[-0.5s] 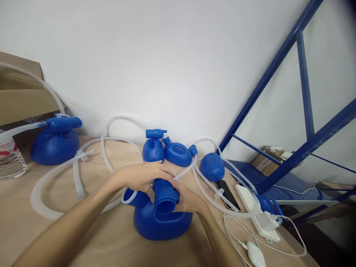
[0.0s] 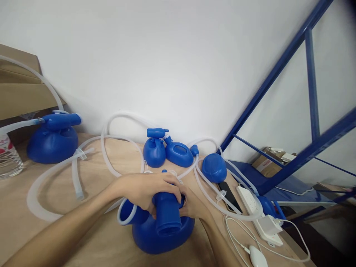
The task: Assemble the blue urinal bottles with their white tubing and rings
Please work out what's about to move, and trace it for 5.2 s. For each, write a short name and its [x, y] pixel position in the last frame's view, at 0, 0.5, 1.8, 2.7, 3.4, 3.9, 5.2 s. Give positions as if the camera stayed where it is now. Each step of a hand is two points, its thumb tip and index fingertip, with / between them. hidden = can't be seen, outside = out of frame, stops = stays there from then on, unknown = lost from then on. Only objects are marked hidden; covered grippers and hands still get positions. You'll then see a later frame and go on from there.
blue urinal bottle: [161, 231] [163, 213] [163, 213] [163, 213] [166, 232] [167, 216] [160, 209]
blue funnel attachment: [167, 210] [163, 179] [161, 153] [176, 164] [177, 189] [179, 185] [177, 183]
white ring: hidden hidden [173, 152] [182, 149] hidden hidden [177, 164]
left hand: [156, 211]/[182, 208] [163, 198]/[171, 167] [161, 160]/[161, 143] [176, 177]/[172, 151] [165, 226]/[172, 178] [165, 204]/[171, 161] unknown

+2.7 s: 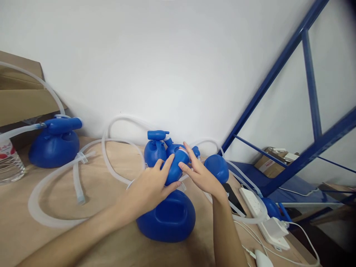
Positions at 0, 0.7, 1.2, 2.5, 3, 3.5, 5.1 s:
blue urinal bottle: [166, 217] [168, 237] [168, 220] [162, 213] [166, 212] stops
blue funnel attachment: [177, 166] [178, 191] [180, 188] [178, 186] [185, 186] [185, 187] hidden
white ring: [183, 151] hidden hidden [178, 166] [183, 167] [183, 166] hidden
white tubing with cap: [33, 205] [33, 205] [33, 205] hidden [57, 215] [72, 228] [74, 219]
left hand: [178, 179]/[173, 153] [167, 231]/[173, 181] [167, 207]/[171, 163] unknown
right hand: [179, 161]/[182, 141] [172, 176]/[169, 170] [180, 164]/[171, 164] [172, 207]/[175, 178] [180, 202]/[177, 195] [180, 202]/[177, 194] unknown

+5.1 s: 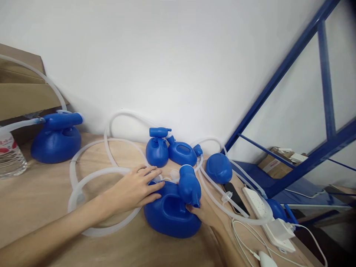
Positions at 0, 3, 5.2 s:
blue urinal bottle: [171, 212] [164, 217] [168, 230]
blue funnel attachment: hidden [180, 183] [181, 201]
white tubing with cap: [75, 215] [60, 181] [75, 182]
left hand: [160, 192]/[167, 184] [134, 195]/[155, 182] [157, 208]/[150, 212]

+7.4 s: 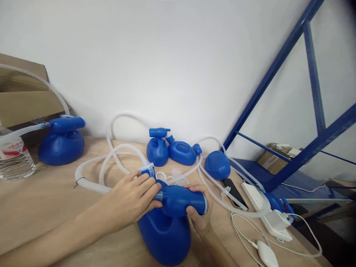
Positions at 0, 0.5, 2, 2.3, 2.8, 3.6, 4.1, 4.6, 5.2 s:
blue urinal bottle: [165, 234] [169, 213] [164, 218] [164, 219] [164, 224] [165, 224] [166, 228] [166, 231] [167, 232]
blue funnel attachment: [181, 202] [195, 183] [188, 190] [186, 190] [185, 196] [185, 191] [183, 195] [182, 201] [178, 205]
white ring: [205, 203] [212, 190] [208, 197] [208, 197] [207, 204] [207, 198] [206, 202] [205, 211] [203, 219]
white tubing with cap: [80, 172] [100, 154] [91, 151] [87, 157] [84, 157] [83, 159] [81, 163] [78, 168] [78, 174]
metal hose clamp: [78, 181] [106, 155] [143, 168] [149, 172] [155, 181] [159, 178] [153, 183] [155, 188] [152, 190]
left hand: [162, 200]/[157, 191] [103, 151]/[94, 156] [145, 169]/[140, 157] [150, 178]/[152, 164] [151, 182]/[165, 172] [153, 187]/[143, 177] [157, 187]/[156, 205] [156, 192]/[142, 210] [153, 198]/[142, 207]
right hand: [185, 205]/[189, 192] [204, 178]/[202, 178] [195, 189]/[195, 184] [193, 191]/[194, 185] [189, 198]/[194, 189] [193, 191]/[194, 184] [188, 197]/[191, 188] [183, 207]/[192, 193] [178, 214]/[189, 198]

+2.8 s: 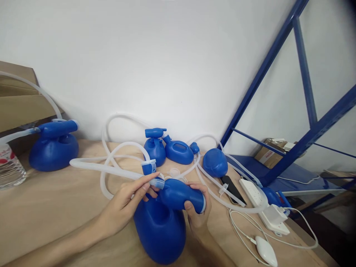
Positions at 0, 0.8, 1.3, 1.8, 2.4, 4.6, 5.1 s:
blue urinal bottle: [161, 226] [162, 226] [162, 230] [162, 233] [163, 235] [117, 180] [67, 166]
blue funnel attachment: [181, 196] [182, 191] [180, 195] [178, 202] [175, 206] [125, 153] [83, 136]
white ring: [204, 203] [203, 197] [202, 201] [202, 210] [200, 219] [160, 151] [107, 141]
white tubing with cap: [73, 162] [74, 164] [70, 169] [67, 174] [66, 180] [94, 161] [126, 159]
metal hose clamp: [150, 182] [155, 179] [149, 185] [150, 190] [147, 192] [83, 152] hidden
left hand: [146, 184]/[160, 173] [148, 189]/[138, 179] [152, 188]/[152, 207] [152, 194]/[138, 213] [148, 200]/[138, 210] [71, 147]/[82, 127] [83, 148]/[57, 117]
right hand: [185, 198]/[190, 188] [189, 190]/[191, 183] [185, 197]/[188, 187] [180, 208]/[188, 193] [174, 215]/[185, 198] [117, 167]/[132, 148] [78, 145]/[89, 140]

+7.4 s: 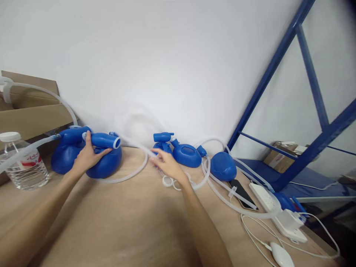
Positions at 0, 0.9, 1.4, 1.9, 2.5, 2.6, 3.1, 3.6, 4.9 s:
blue urinal bottle: [104, 162] [111, 162] stops
white tubing with cap: [139, 170] [159, 168] stops
long white tubing: [153, 154] [176, 194] stops
blue urinal bottle: [162, 150] [164, 158] [145, 155] [102, 247] [137, 229] [140, 230] [144, 209] [147, 219] [140, 201]
blue funnel attachment: [162, 137] [163, 137] [161, 128] [141, 213] [145, 200] [150, 200] [151, 182] [155, 191] [126, 184]
white ring: [168, 181] [168, 181] [168, 181] [170, 180] [175, 177] [181, 174] [168, 182] [171, 191] [128, 196]
translucent white lid: [184, 181] [184, 181] [184, 181] [184, 181] [184, 181] [184, 181] [184, 181] [184, 181] [166, 164]
left hand: [112, 148]/[92, 131] [172, 148]/[166, 143] [155, 142]/[154, 133] [107, 216]/[121, 200] [138, 202]/[150, 179] [144, 213]/[156, 183] [150, 192]/[158, 175] [150, 199]/[163, 184] [115, 189]/[132, 160]
right hand: [151, 158]/[148, 150] [181, 196]/[172, 178] [176, 193]/[170, 171] [171, 185]/[172, 183] [171, 177]/[174, 178] [174, 174]/[177, 176] [162, 170]/[163, 174] [166, 170]/[154, 167] [172, 160]/[168, 170]

